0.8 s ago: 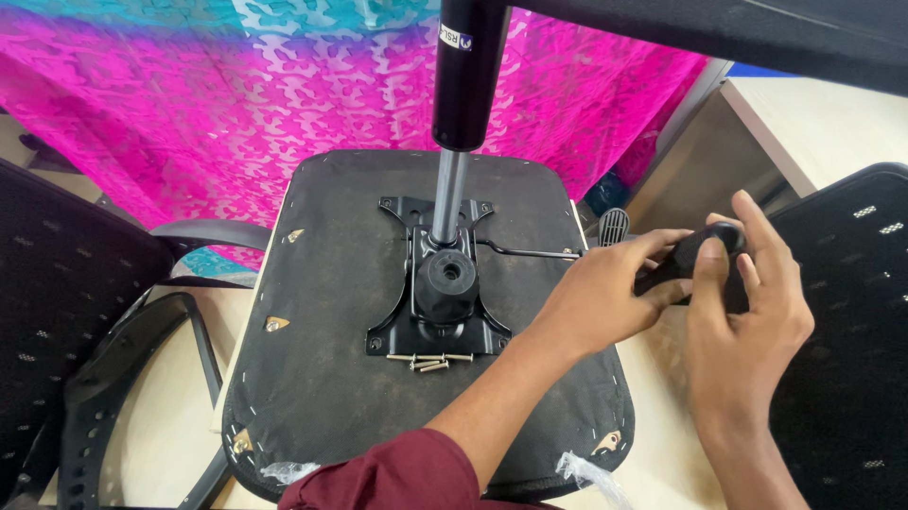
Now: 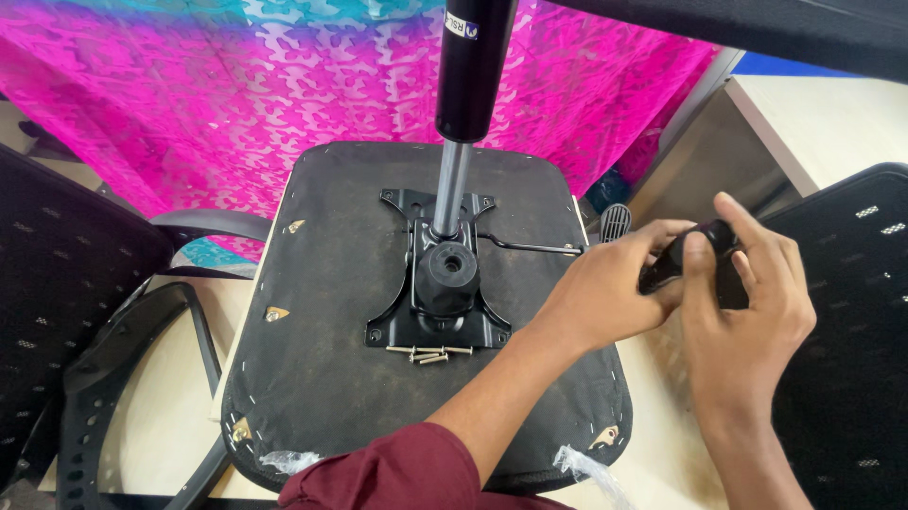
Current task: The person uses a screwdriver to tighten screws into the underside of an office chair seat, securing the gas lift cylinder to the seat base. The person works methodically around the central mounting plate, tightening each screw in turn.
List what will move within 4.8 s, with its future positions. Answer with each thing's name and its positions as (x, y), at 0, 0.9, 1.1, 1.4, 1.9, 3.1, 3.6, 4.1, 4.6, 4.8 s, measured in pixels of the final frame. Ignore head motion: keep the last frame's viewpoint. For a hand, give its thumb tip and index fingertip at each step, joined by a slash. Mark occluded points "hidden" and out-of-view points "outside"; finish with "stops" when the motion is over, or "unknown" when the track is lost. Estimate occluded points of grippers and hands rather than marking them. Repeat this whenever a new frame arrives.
black-handled screwdriver: (672, 262) (661, 266) (665, 268) (664, 265) (673, 270) (618, 265) (622, 195) (610, 197) (613, 199) (604, 200)
silver screw: hidden (584, 318) (583, 321) (584, 325) (587, 323) (458, 349) (443, 369) stops
left hand: (694, 286)/(687, 228) (589, 330)/(589, 319) (589, 328)/(587, 324) (592, 330)/(586, 325) (598, 332)/(581, 322) (447, 367)/(450, 352) (564, 348)/(573, 322) (570, 365)/(555, 305) stops
right hand: (703, 241)/(727, 197) (686, 237)/(706, 197) (708, 233)/(728, 188) (683, 238)/(707, 190) (708, 246)/(732, 200) (647, 246)/(670, 204) (639, 165)/(663, 129) (620, 167)/(637, 138) (624, 166)/(645, 140) (617, 161)/(636, 133)

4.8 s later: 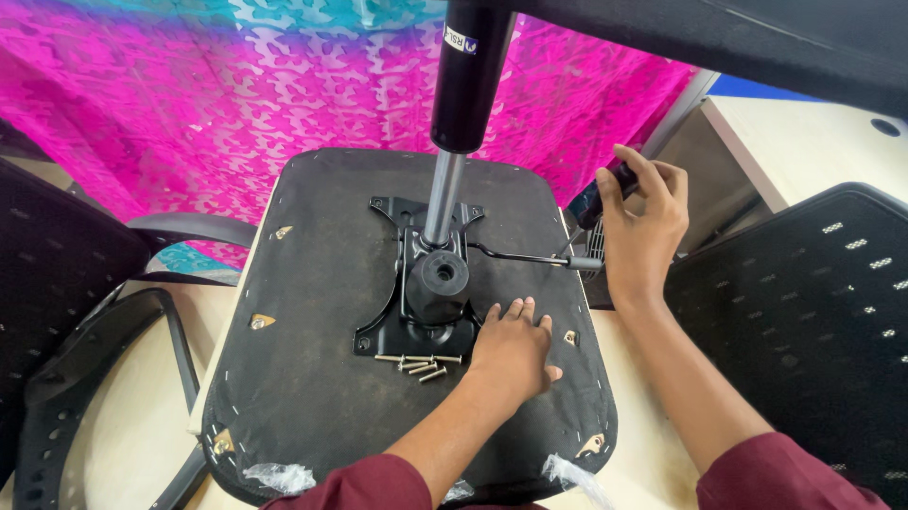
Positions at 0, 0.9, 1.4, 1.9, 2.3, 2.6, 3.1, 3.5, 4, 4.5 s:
right hand: (604, 174)/(622, 147) (604, 157)/(619, 124) (621, 156)/(626, 128) (613, 157)/(623, 134) (621, 157)/(632, 128) (624, 155)/(634, 122) (613, 154)/(629, 131) (615, 151)/(628, 131) (618, 147)/(629, 121) (623, 146)/(631, 116)

